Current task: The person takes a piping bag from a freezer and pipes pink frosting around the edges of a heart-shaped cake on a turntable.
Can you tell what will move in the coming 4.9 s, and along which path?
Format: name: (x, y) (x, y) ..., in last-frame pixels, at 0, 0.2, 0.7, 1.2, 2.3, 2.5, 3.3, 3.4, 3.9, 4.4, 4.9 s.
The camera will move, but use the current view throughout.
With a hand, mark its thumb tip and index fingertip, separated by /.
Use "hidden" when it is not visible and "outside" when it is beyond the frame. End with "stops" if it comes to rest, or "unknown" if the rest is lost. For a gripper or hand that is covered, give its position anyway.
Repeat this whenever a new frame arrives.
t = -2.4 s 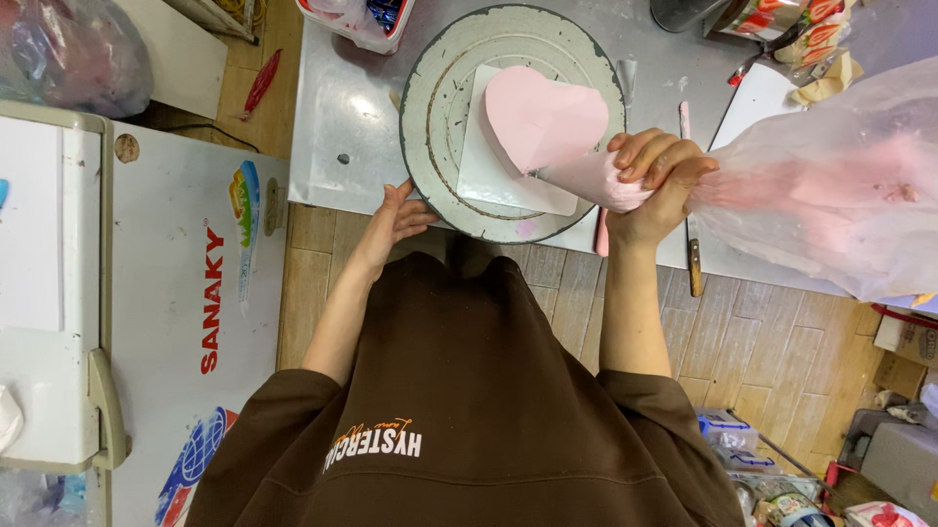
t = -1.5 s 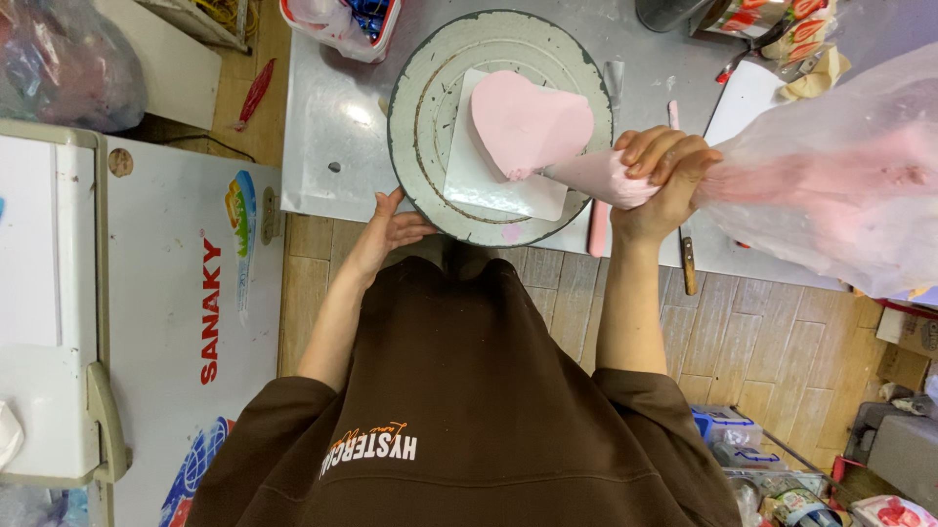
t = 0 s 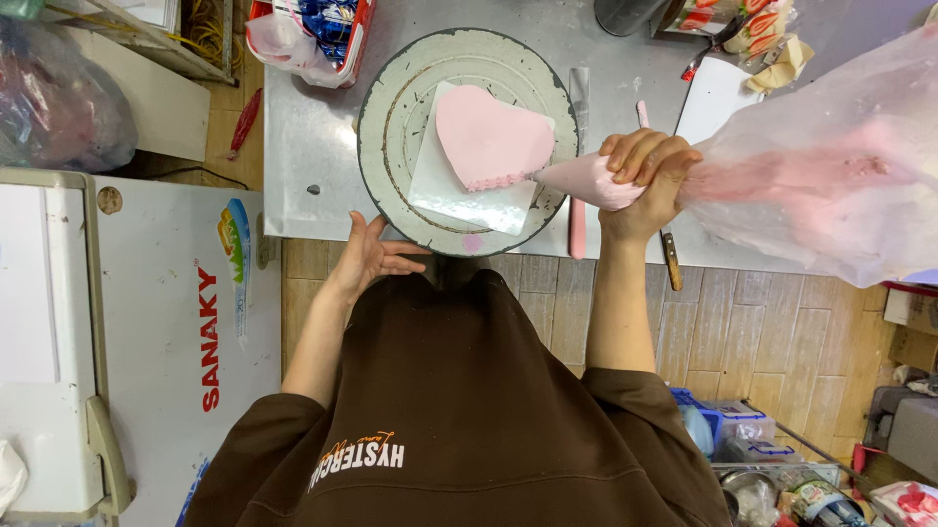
large clear piping bag of pink frosting: (718, 181) (719, 180) (725, 182) (727, 182) (707, 174) (705, 171) (690, 151) (691, 147) (680, 136) (677, 126) (678, 122)
pink heart-shaped cake on white board: (491, 138) (492, 137) (491, 140) (488, 142) (480, 149) stops
left hand: (353, 213)/(392, 208) (347, 211)/(386, 208) (340, 210)/(380, 208) (332, 209)/(376, 204) (314, 209)/(367, 203) (308, 209)/(363, 203) (309, 210)/(357, 201) (305, 211)/(353, 199) (299, 211)/(348, 199) (306, 211)/(360, 201) (307, 212)/(364, 203)
right hand: (702, 160)/(649, 174) (707, 160)/(657, 172) (714, 162)/(663, 175) (715, 165)/(664, 177) (697, 162)/(645, 180) (692, 158)/(642, 176) (676, 140)/(629, 161) (676, 136)/(629, 155) (664, 122)/(618, 142) (659, 108)/(616, 130) (661, 103)/(620, 122)

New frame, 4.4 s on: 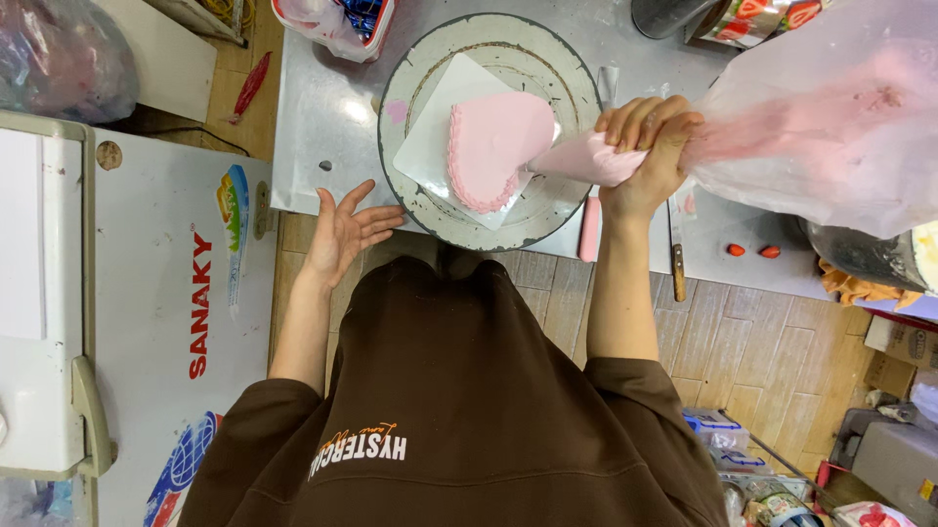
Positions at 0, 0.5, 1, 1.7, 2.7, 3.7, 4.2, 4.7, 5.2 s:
large clear piping bag of pink frosting: (715, 141) (716, 137) (722, 138) (735, 141) (737, 138) (736, 125) (732, 109) (730, 101) (738, 104)
pink heart-shaped cake on white board: (497, 146) (496, 145) (495, 145) (491, 144) (482, 135) (480, 125) (482, 120) (491, 115) (498, 114)
left hand: (319, 188)/(372, 182) (320, 189)/(377, 185) (326, 190)/(380, 186) (334, 187)/(385, 185) (341, 184)/(384, 186) (353, 184)/(384, 188) (343, 179)/(375, 178) stops
right hand: (700, 120)/(650, 137) (703, 115)/(655, 130) (711, 119)/(664, 132) (728, 121)/(677, 137) (733, 115)/(680, 134) (726, 104)/(673, 127) (723, 86)/(670, 114) (718, 78)/(670, 106) (726, 81)/(678, 105)

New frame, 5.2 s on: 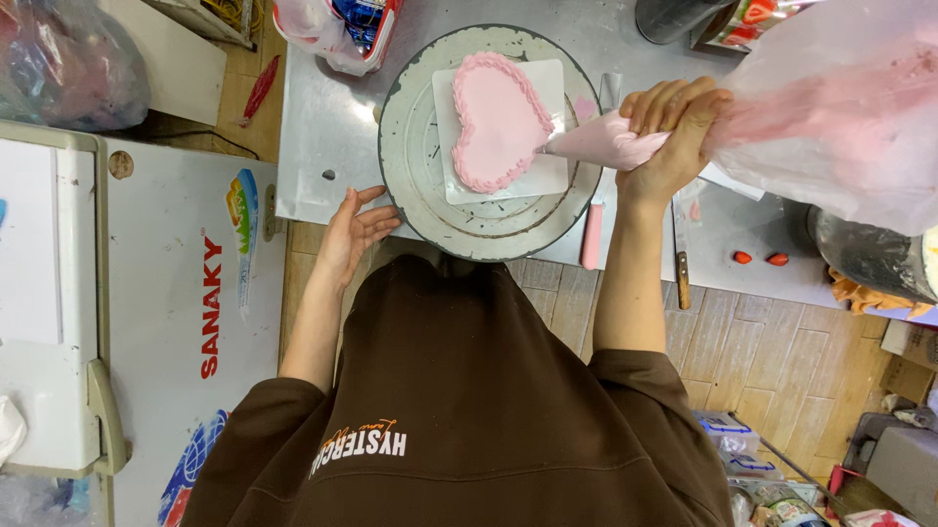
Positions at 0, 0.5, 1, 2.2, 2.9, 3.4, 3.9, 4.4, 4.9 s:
large clear piping bag of pink frosting: (736, 120) (741, 126) (751, 137) (741, 242) (701, 234) (706, 229) (714, 223) (727, 221) (733, 224)
pink heart-shaped cake on white board: (498, 123) (500, 121) (501, 121) (519, 129) (517, 131) (516, 131) (515, 133) stops
left hand: (348, 189)/(384, 190) (352, 187)/(387, 190) (363, 191)/(391, 197) (383, 195)/(414, 192) (386, 205)/(414, 209) (382, 204)/(401, 204) (375, 201)/(402, 199) (356, 196)/(394, 197) (351, 195)/(397, 195)
right hand: (724, 97)/(676, 120) (734, 99)/(683, 123) (742, 113)/(691, 132) (709, 215)/(667, 215) (664, 203)/(620, 209) (674, 195)/(631, 202) (686, 187)/(644, 195) (702, 186)/(660, 193) (712, 189)/(670, 191)

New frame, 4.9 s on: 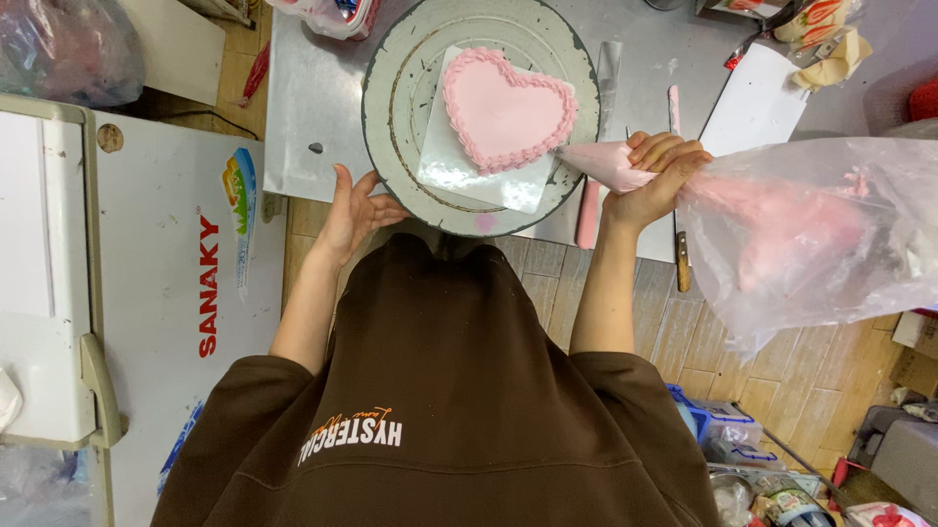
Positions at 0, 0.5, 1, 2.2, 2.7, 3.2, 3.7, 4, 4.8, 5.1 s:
large clear piping bag of pink frosting: (733, 198) (736, 197) (731, 191) (697, 161) (687, 155) (687, 165) (700, 167) (702, 168) (713, 163) (718, 163)
pink heart-shaped cake on white board: (506, 110) (502, 111) (496, 117) (480, 126) (478, 127) (477, 128) (475, 127) (473, 125) (472, 115) (469, 110)
left hand: (336, 166)/(389, 169) (332, 161)/(385, 166) (320, 157)/(384, 160) (311, 162)/(379, 163) (306, 162)/(375, 164) (304, 159)/(373, 162) (293, 163)/(364, 156) (309, 168)/(383, 168) (309, 163)/(383, 161) (323, 171)/(389, 178)
right hand: (711, 160)/(668, 164) (714, 160)/(669, 169) (705, 159)/(663, 175) (665, 135)/(627, 155) (656, 129)/(617, 147) (660, 138)/(622, 150) (681, 135)/(639, 147) (677, 133)/(637, 149) (687, 128)/(647, 148) (687, 125)/(647, 145)

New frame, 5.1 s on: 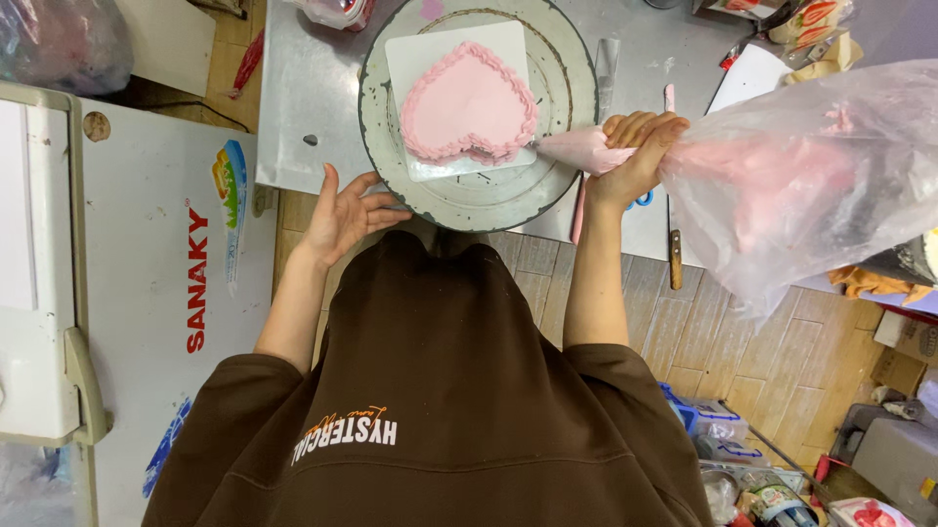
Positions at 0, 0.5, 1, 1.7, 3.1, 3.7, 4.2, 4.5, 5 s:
large clear piping bag of pink frosting: (715, 161) (707, 151) (702, 145) (694, 135) (704, 149) (716, 166) (711, 287) (737, 319) (714, 324)
pink heart-shaped cake on white board: (467, 105) (465, 100) (468, 95) (477, 84) (492, 83) (498, 88) (501, 102) stops
left hand: (320, 164)/(386, 172) (318, 162)/(372, 163) (327, 166)/(373, 168) (324, 169)/(369, 171) (331, 169)/(373, 172) (335, 170)/(379, 172) (312, 142)/(354, 129) (407, 172)/(403, 152) (360, 181)/(378, 172)
right hand: (685, 123)/(646, 142) (679, 117)/(639, 139) (674, 114)/(635, 138) (668, 101)/(633, 124) (678, 109)/(642, 132) (694, 125)/(658, 146) (745, 272)/(703, 228) (736, 287)/(713, 256) (709, 297)/(667, 284)

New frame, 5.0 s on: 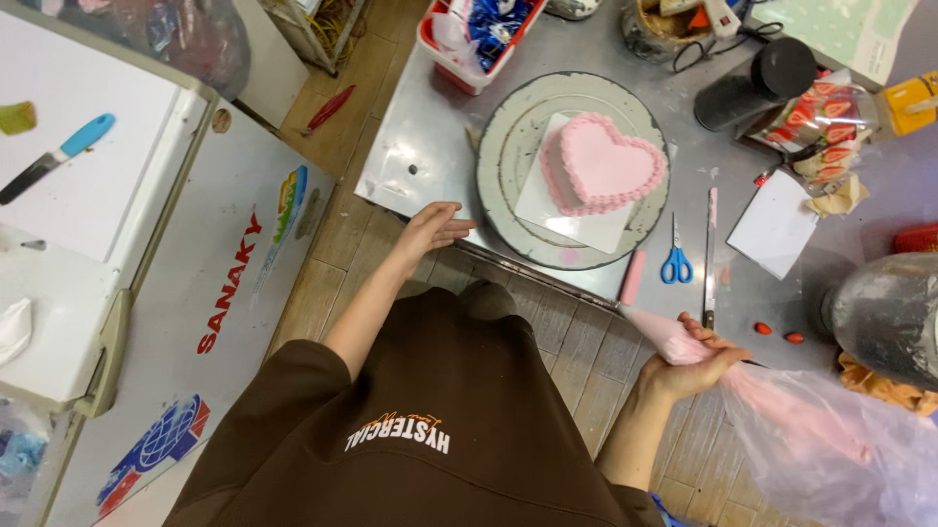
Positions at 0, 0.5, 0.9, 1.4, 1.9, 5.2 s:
large clear piping bag of pink frosting: (755, 388) (410, 313) (259, 278) (287, 316) (254, 324) (359, 33)
left hand: (449, 208)/(459, 207) (295, 297)/(333, 256) (102, 284)/(141, 257) (134, 295)/(170, 272) (39, 327)/(84, 297) outside
right hand: (751, 362)/(710, 347) (425, 291)/(381, 262) (436, 297)/(431, 294) (341, 324)/(337, 284) (320, 325)/(304, 304) (688, 239)/(708, 225)

